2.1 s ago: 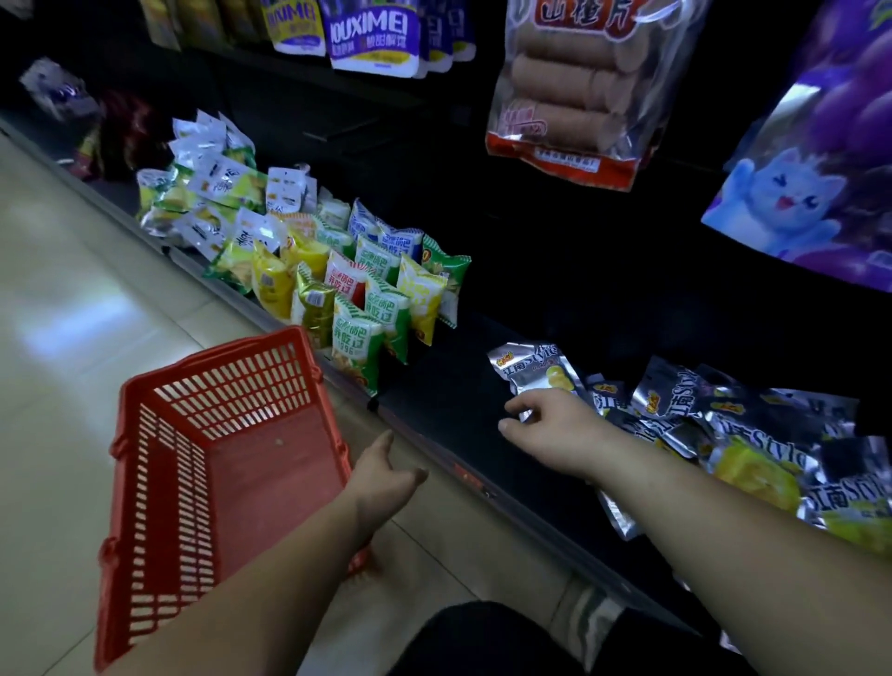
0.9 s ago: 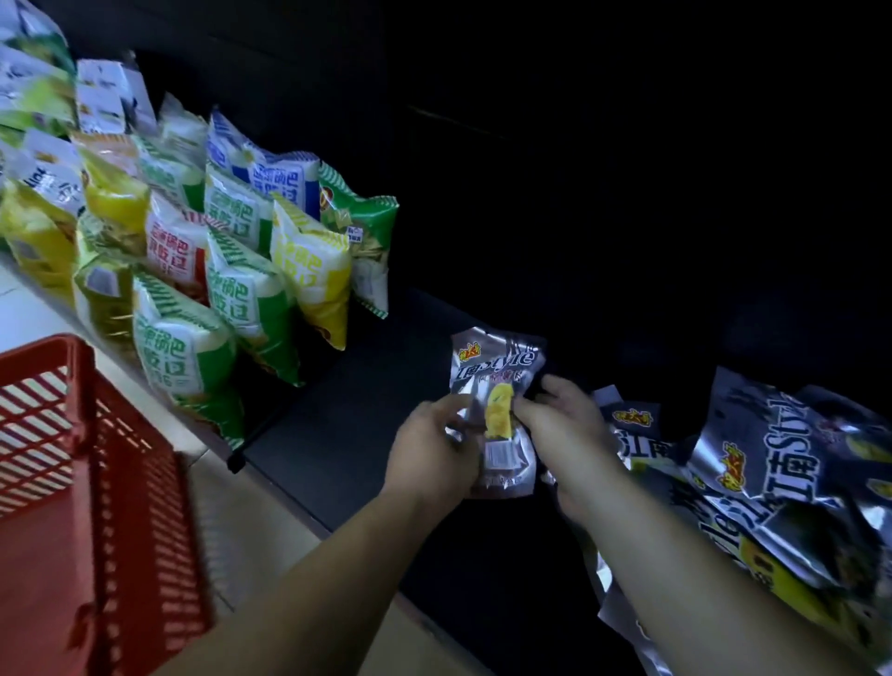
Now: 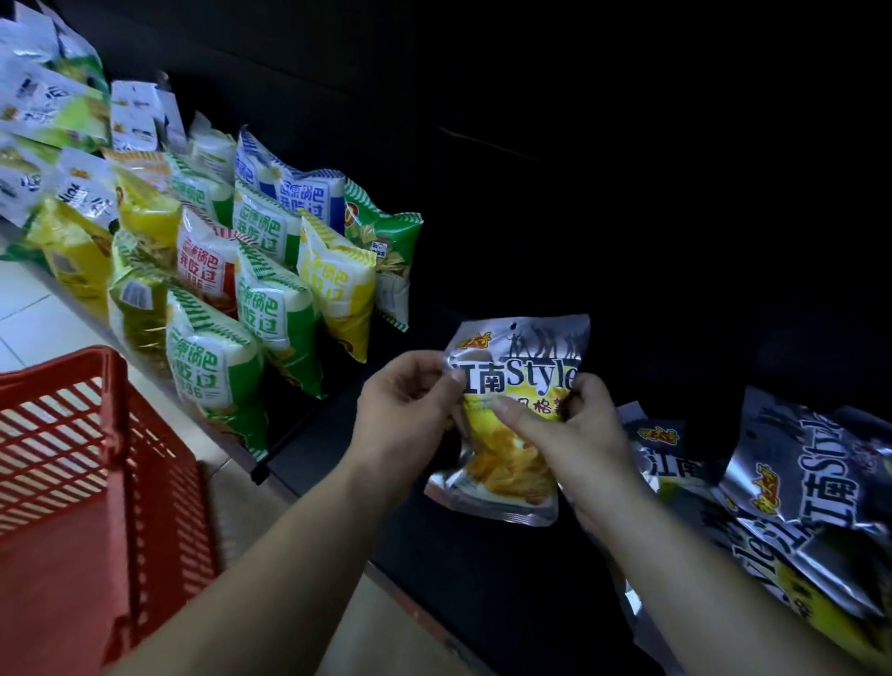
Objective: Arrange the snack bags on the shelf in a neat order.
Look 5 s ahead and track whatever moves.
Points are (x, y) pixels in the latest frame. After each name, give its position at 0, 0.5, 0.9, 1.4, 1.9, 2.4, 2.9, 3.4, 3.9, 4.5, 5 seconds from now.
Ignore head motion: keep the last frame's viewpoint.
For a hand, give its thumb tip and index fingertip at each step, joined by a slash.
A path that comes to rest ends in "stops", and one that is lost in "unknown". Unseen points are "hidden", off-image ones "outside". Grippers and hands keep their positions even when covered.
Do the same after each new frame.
silver and yellow chip bag: (509, 421) (486, 424) (497, 472) (513, 447) (463, 406) (503, 402) (513, 373) (517, 329) (504, 333) (511, 343) (527, 358)
silver and yellow chip bag: hidden hidden hidden hidden hidden hidden hidden hidden hidden (705, 652) outside
left hand: (462, 372)/(459, 376) (425, 346)/(439, 377) (477, 383)/(488, 395) (445, 441)/(444, 447) (416, 399)/(413, 405) (454, 430)/(445, 403) (477, 451)/(463, 378) (532, 425)/(517, 358) (487, 426)/(485, 375) (478, 438)/(467, 368) (699, 618)/(653, 629)
right hand: (495, 398)/(541, 375) (538, 391)/(575, 371) (513, 391)/(510, 376) (564, 376)/(555, 354) (518, 409)/(539, 392) (505, 408)/(526, 372) (528, 394)/(529, 355) (570, 380)/(566, 344) (526, 425)/(513, 370) (548, 419)/(547, 386) (672, 501)/(655, 470)

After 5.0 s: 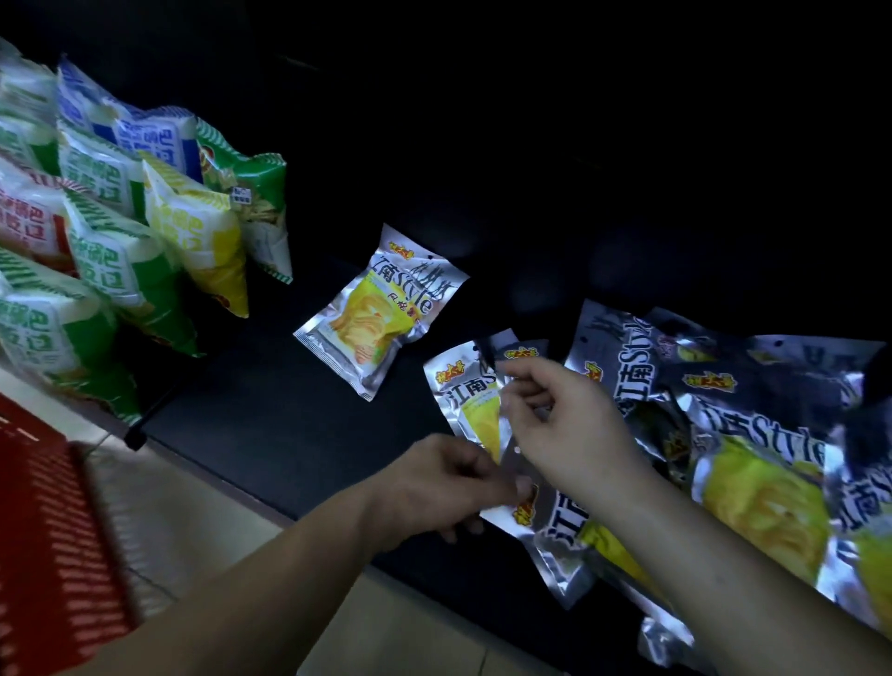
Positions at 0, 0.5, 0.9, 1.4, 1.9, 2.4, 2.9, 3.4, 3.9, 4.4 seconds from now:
silver and yellow chip bag: (578, 537) (445, 422) (402, 389) (356, 391) (349, 380) (351, 331) (353, 312) (377, 281) (358, 284) (373, 263)
silver and yellow chip bag: (523, 355) (523, 355) (523, 355) (523, 355) (523, 355) (523, 355) (523, 355) (523, 355) (523, 355) (515, 414)
left hand: (529, 485)/(501, 504) (409, 350)/(413, 351) (355, 385)/(352, 372) (329, 378)/(323, 383) (302, 356)/(291, 369) (338, 386)/(338, 346) (361, 387)/(354, 333) (384, 359)/(375, 297) (357, 377)/(342, 326) (484, 431)/(477, 456)
right hand: (511, 397)/(491, 372) (483, 386)/(500, 339) (436, 367)/(493, 285) (381, 389)/(388, 325) (383, 415)/(389, 325) (389, 350)/(394, 297) (392, 318)/(394, 273) (406, 339)/(397, 295) (386, 335)/(393, 301) (515, 392)/(504, 367)

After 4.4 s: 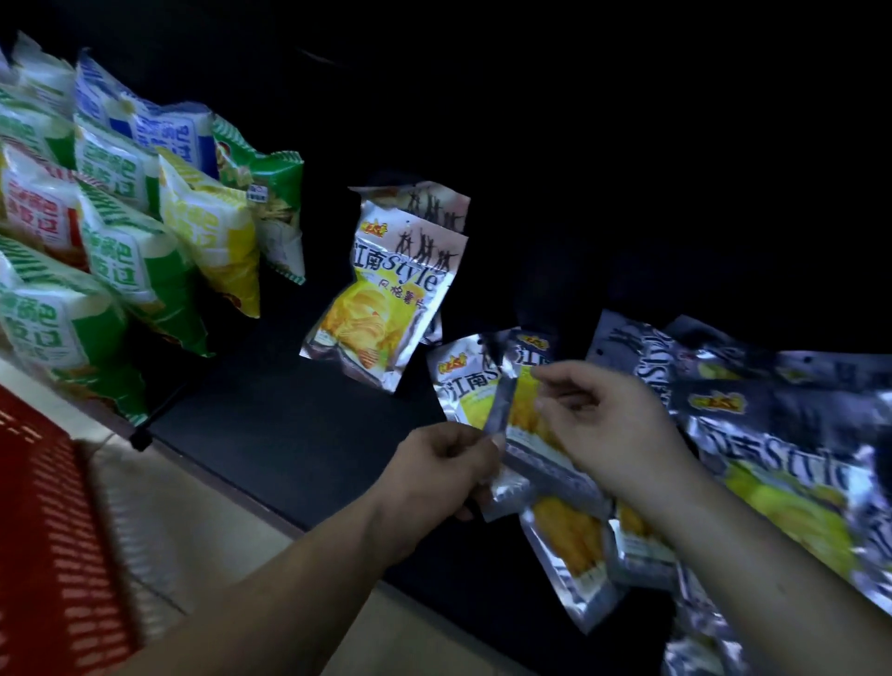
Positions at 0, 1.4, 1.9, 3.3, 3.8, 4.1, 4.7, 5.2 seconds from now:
silver and yellow chip bag: (541, 425) (348, 349) (349, 354) (382, 297) stops
silver and yellow chip bag: (474, 401) (474, 401) (474, 401) (500, 405) (347, 410) (298, 393) (313, 396) (326, 396)
left hand: (503, 441)/(494, 468) (298, 387)/(275, 351) (350, 427)/(323, 357) (469, 414)/(465, 348) (311, 409)/(318, 345) (306, 452)/(279, 364) (328, 459)/(298, 386) (333, 454)/(304, 386)
right hand: (536, 401)/(527, 375) (367, 378)/(365, 322) (374, 364)/(375, 325) (522, 395)/(524, 358) (390, 397)/(395, 352) (328, 383)/(332, 356) (349, 398)/(350, 359) (353, 416)/(358, 346)

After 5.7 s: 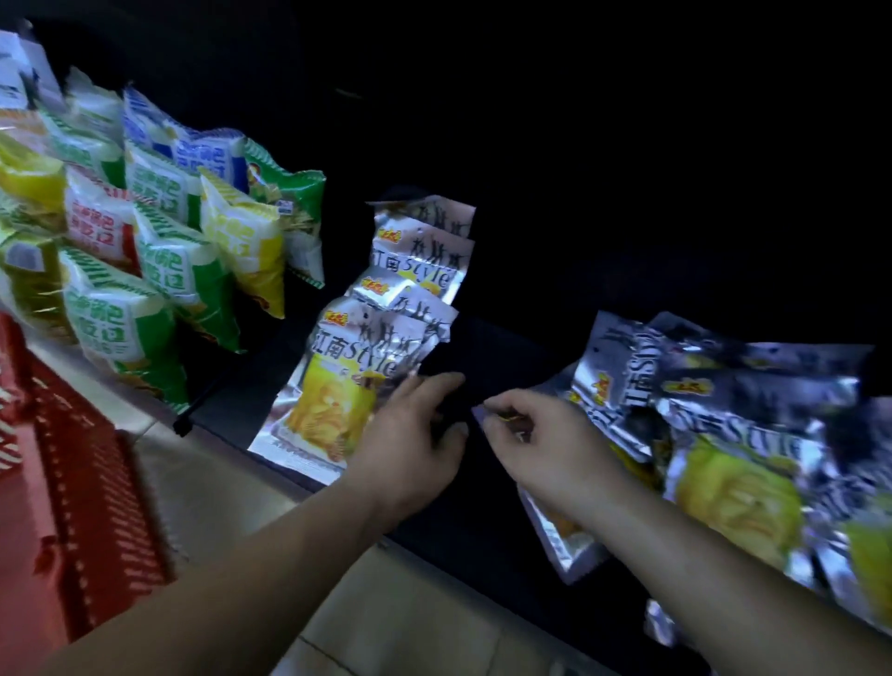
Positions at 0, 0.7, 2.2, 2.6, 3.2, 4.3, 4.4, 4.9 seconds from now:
silver and yellow chip bag: (564, 516) (558, 472) (528, 384) (535, 360) (536, 335) (518, 340) (517, 349) (512, 374)
left hand: (459, 430)/(460, 381) (566, 480)/(527, 419) (462, 373)/(480, 356) (500, 374)/(494, 342) (538, 395)/(517, 356) (517, 394)/(512, 349) (519, 407)/(509, 367) (522, 451)/(489, 397)
right hand: (486, 416)/(481, 404) (631, 455)/(637, 410) (555, 371)/(556, 330) (556, 353)/(563, 321) (548, 337)/(560, 298) (543, 384)/(533, 354) (546, 374)/(539, 346) (545, 397)/(531, 358)

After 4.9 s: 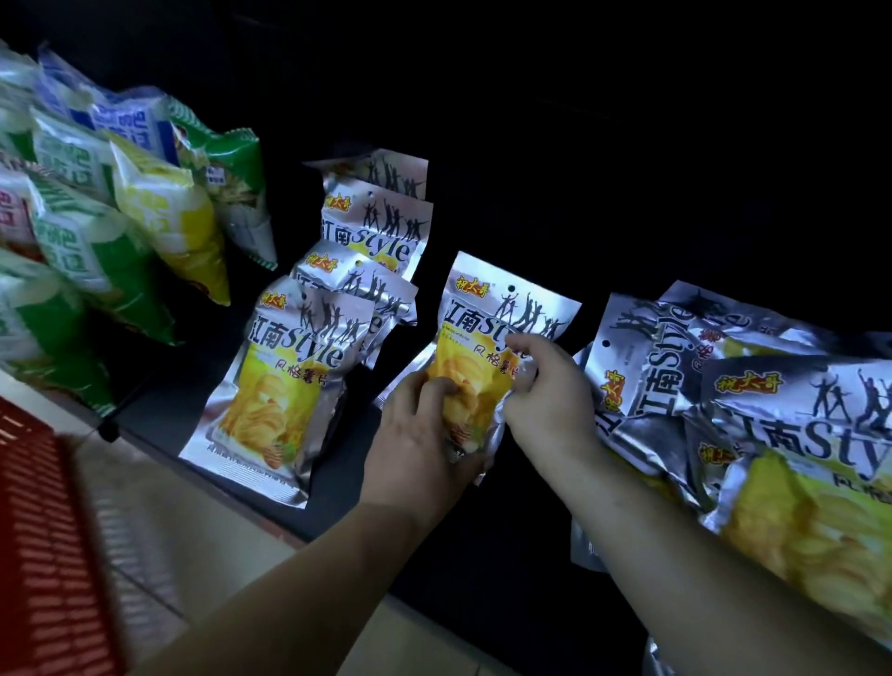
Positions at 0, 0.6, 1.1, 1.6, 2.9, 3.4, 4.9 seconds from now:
silver and yellow chip bag: (481, 360) (482, 313) (502, 295) (491, 299) (523, 317) stops
silver and yellow chip bag: (808, 495) (808, 495) (808, 495) (808, 495) (808, 495) (837, 534) (559, 479)
left hand: (494, 452)/(455, 388) (481, 420)/(450, 334) (497, 402)/(477, 329) (470, 402)/(456, 338) (557, 436)/(557, 433) (779, 534)/(733, 506) (501, 435)/(500, 461)
right hand: (522, 386)/(505, 340) (504, 354)/(503, 297) (502, 350)/(508, 303) (505, 349)/(506, 310) (588, 380)/(584, 363) (780, 456)/(770, 424) (593, 372)/(623, 367)

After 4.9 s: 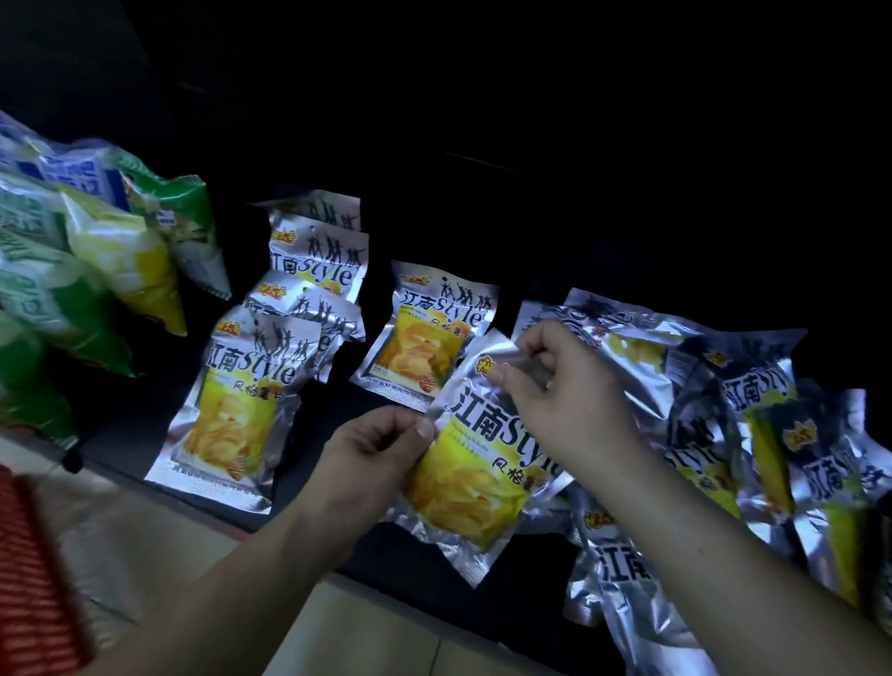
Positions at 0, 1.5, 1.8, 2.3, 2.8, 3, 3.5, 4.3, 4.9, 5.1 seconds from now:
silver and yellow chip bag: (425, 334) (425, 334) (425, 334) (431, 282) (438, 285) (435, 286) (434, 264) (436, 235) stops
silver and yellow chip bag: (478, 457) (411, 378) (417, 355) (414, 371) (408, 371) (407, 372) (409, 362) (415, 333) stops
left hand: (429, 426)/(431, 448) (398, 443)/(395, 381) (402, 412)/(401, 352) (405, 425)/(394, 367) (403, 429)/(394, 372) (404, 434)/(395, 375) (413, 435)/(397, 373) (395, 425)/(386, 366) (418, 430)/(414, 390) (469, 414)/(473, 419)
right hand: (496, 368)/(517, 362) (419, 411)/(415, 371) (418, 379)/(414, 345) (453, 306)/(471, 276) (452, 323)/(465, 284) (444, 327)/(468, 277) (448, 311)/(459, 272) (417, 367)/(417, 336) (453, 395)/(449, 372) (527, 408)/(520, 402)

